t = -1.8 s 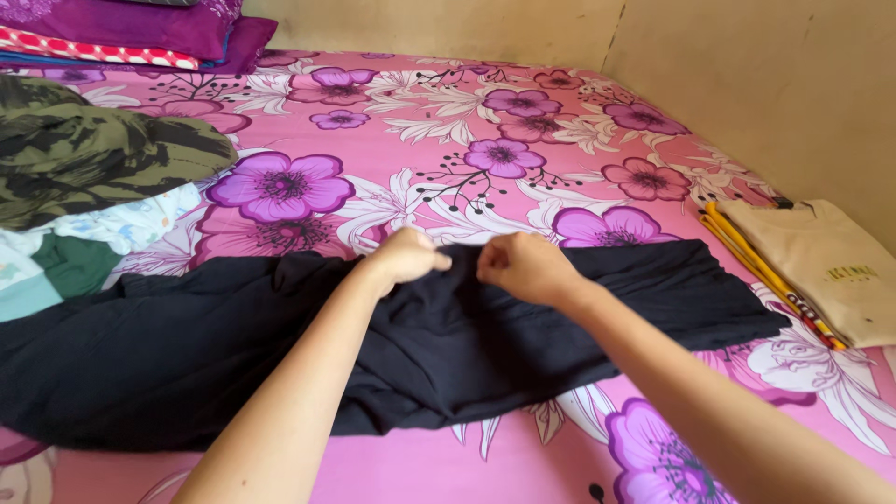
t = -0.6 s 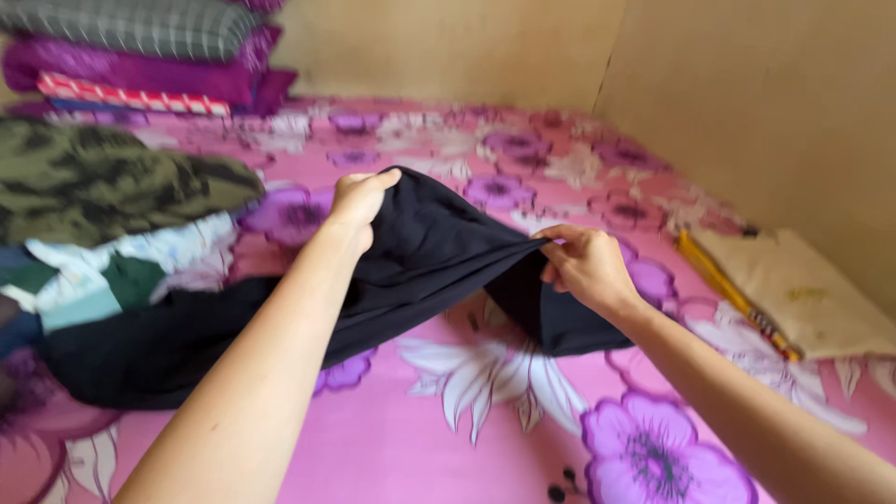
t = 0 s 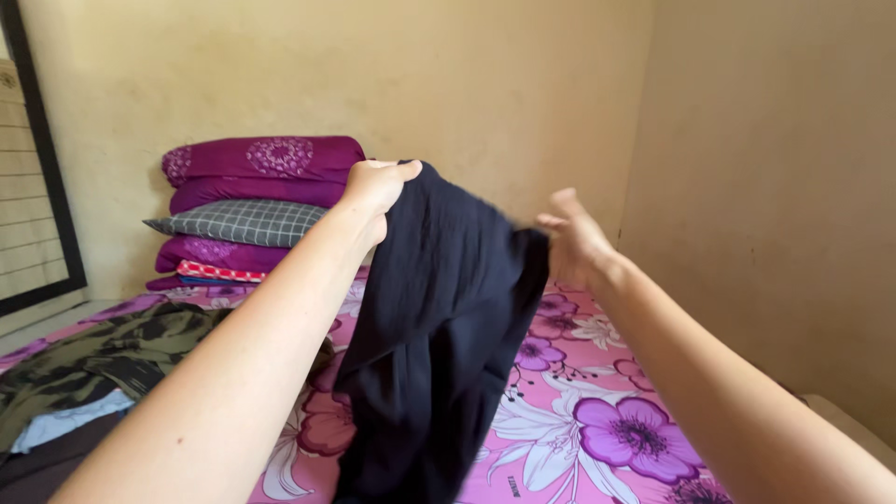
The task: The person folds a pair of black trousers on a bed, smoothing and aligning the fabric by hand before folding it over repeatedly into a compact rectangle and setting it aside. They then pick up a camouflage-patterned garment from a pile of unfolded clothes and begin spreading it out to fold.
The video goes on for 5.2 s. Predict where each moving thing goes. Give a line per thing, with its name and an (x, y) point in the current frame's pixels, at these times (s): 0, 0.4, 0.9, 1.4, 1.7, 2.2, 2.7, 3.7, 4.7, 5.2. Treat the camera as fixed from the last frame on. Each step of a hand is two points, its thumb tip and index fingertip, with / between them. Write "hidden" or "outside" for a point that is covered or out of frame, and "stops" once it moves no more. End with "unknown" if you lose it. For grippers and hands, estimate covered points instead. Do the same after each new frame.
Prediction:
black trousers: (441, 315) (418, 312) (450, 333) (507, 343) (516, 345) (505, 344) (511, 327) (590, 310) (473, 445) outside
left hand: (418, 165)/(415, 169) (392, 142)/(386, 149) (392, 193)/(382, 197) (442, 207)/(437, 197) (455, 198)/(440, 189) (444, 200)/(436, 193) (434, 177)/(437, 159) (543, 169)/(545, 156) (307, 429)/(320, 416) (298, 446)/(313, 430)
right hand: (539, 218)/(533, 215) (528, 222)/(526, 224) (553, 217)/(554, 215) (586, 204)/(599, 188) (601, 196)/(603, 186) (609, 212)/(607, 200) (629, 182)/(612, 175) (700, 179)/(675, 181) outside outside

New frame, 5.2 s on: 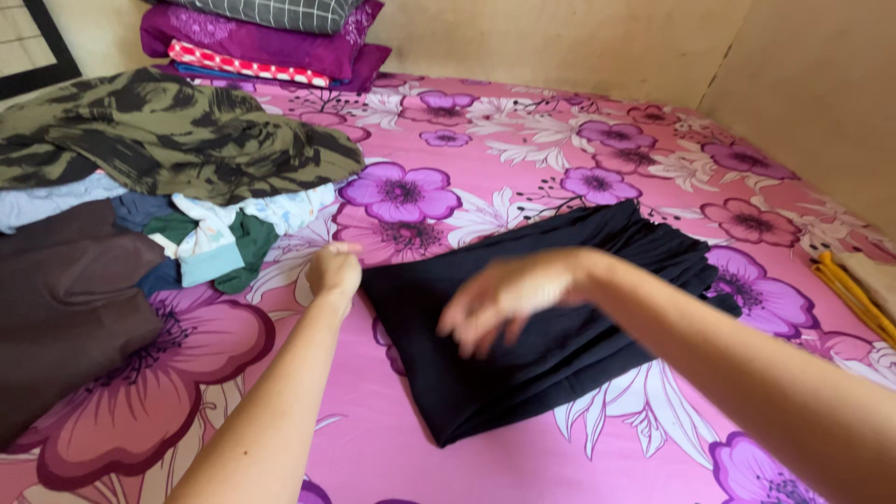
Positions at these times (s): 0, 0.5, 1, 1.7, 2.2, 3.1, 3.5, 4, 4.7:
black trousers: (532, 336) (526, 317) (542, 318) (537, 312) (554, 196) (570, 313) (562, 317) (574, 321) (585, 314)
left hand: (346, 264)/(360, 250) (478, 307)/(455, 270) (412, 282)/(380, 268) (431, 340)/(404, 294) (421, 125)/(430, 132) (424, 324)/(425, 306) (376, 349)/(374, 301) (449, 313)/(433, 271) (562, 357)/(557, 325)
right hand: (470, 333)/(454, 332) (548, 283)/(553, 257) (693, 243)/(733, 253) (678, 263)/(683, 275) (739, 168)/(734, 172) (728, 318)/(738, 325) (739, 344)/(768, 346) (751, 302)/(768, 314) (753, 323)/(768, 334)

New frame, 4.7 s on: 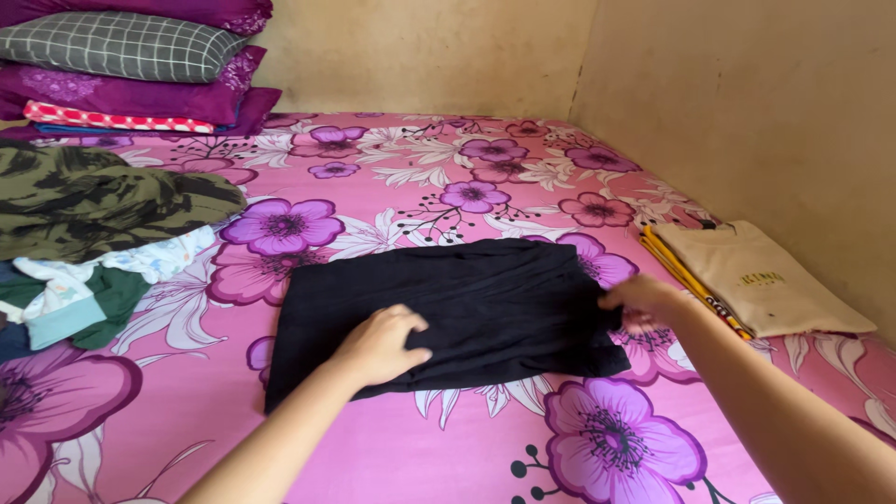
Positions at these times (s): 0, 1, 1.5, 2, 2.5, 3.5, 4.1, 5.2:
black trousers: (455, 315) (423, 324) (420, 318) (425, 317) (430, 317) (434, 304) (424, 308) (440, 317)
left hand: (426, 356)/(422, 328) (564, 265)/(559, 240) (548, 278)/(582, 261) (556, 282)/(582, 277) (522, 320)/(547, 271) (468, 335)/(473, 310) (470, 340)/(477, 311) (362, 366)/(396, 312)
right hand: (597, 300)/(611, 306) (604, 299)/(605, 302) (577, 316)/(589, 311) (626, 265)/(607, 303) (614, 267)/(595, 270) (596, 319)/(591, 302) (590, 325)/(593, 300) (618, 308)/(611, 308)

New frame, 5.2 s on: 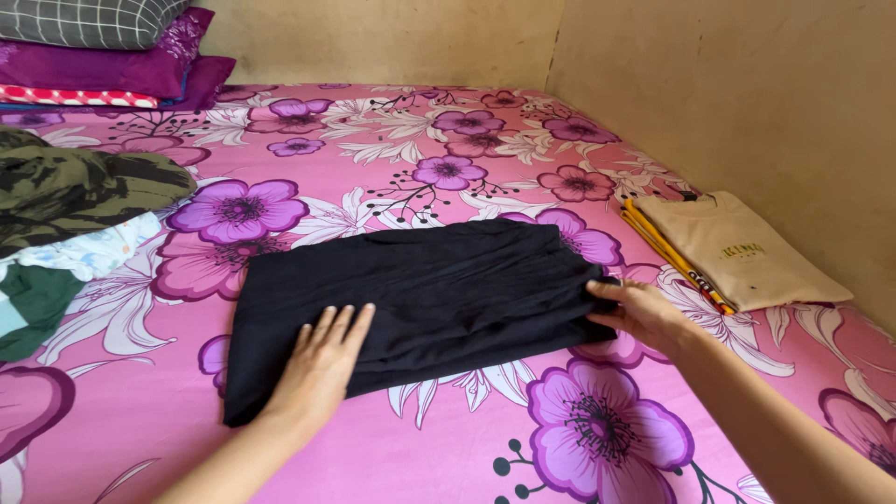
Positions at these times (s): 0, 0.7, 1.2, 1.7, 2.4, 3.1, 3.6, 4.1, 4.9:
black trousers: (413, 305) (424, 307) (423, 303) (426, 307) (435, 313) (416, 324) (408, 313) (316, 328) (353, 338)
left hand: (329, 362)/(365, 303) (231, 405)/(277, 354) (306, 384)/(302, 360) (329, 381)/(348, 334) (241, 406)/(272, 349) (376, 281)/(321, 221) (167, 212)/(199, 201) outside (345, 311)/(315, 262)
right hand: (600, 288)/(593, 288) (613, 258)/(617, 275) (582, 267)/(594, 264) (575, 236)/(574, 237) (579, 269)/(578, 272) (421, 183)/(419, 165) (495, 230)/(501, 231) (520, 268)/(541, 243) (421, 274)/(429, 251)

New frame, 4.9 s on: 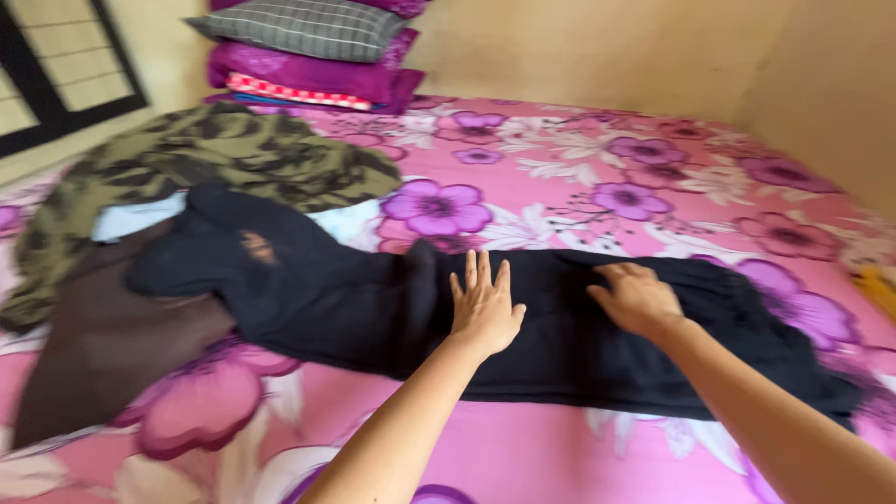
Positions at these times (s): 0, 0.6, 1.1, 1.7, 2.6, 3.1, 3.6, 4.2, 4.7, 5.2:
black trousers: (525, 336) (485, 320) (489, 321) (565, 352) (627, 371) (625, 369) (663, 383) (579, 346) (566, 351) (546, 355)
left hand: (522, 309)/(501, 259) (702, 373)/(677, 319) (734, 362)/(692, 314) outside/(881, 370) (640, 285)/(622, 274) (632, 269)/(625, 258) (704, 336)/(691, 305) (746, 420)/(734, 412) (764, 459)/(743, 443) (721, 357)/(689, 311)
right hand: (592, 291)/(601, 269) (746, 322)/(761, 343) (757, 320)/(735, 322) outside (818, 299)/(813, 291) (843, 294)/(845, 275) (884, 318)/(882, 299) (836, 427)/(841, 396) (836, 410)/(806, 403) (766, 318)/(784, 295)

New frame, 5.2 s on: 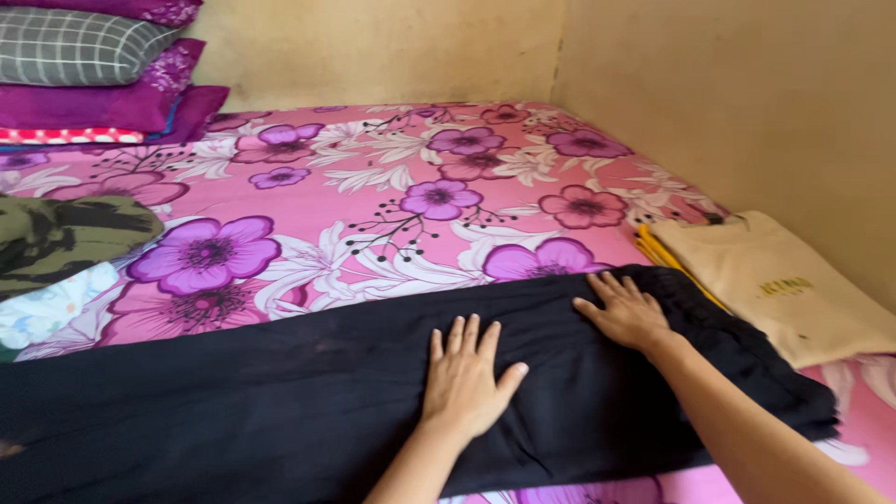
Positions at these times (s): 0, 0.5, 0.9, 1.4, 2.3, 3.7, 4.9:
black trousers: (378, 406) (378, 406) (378, 406) (284, 406) (256, 431) (468, 384) (438, 378)
left hand: (522, 366)/(491, 320) (187, 456)/(165, 393) outside outside outside (121, 427)/(119, 395) (110, 488)/(103, 454)
right hand: (575, 304)/(590, 276) (391, 333)/(407, 298) (152, 418)/(179, 367) (20, 380)/(27, 355) (41, 312)/(45, 310) (369, 302)/(374, 290) (135, 470)/(158, 451)

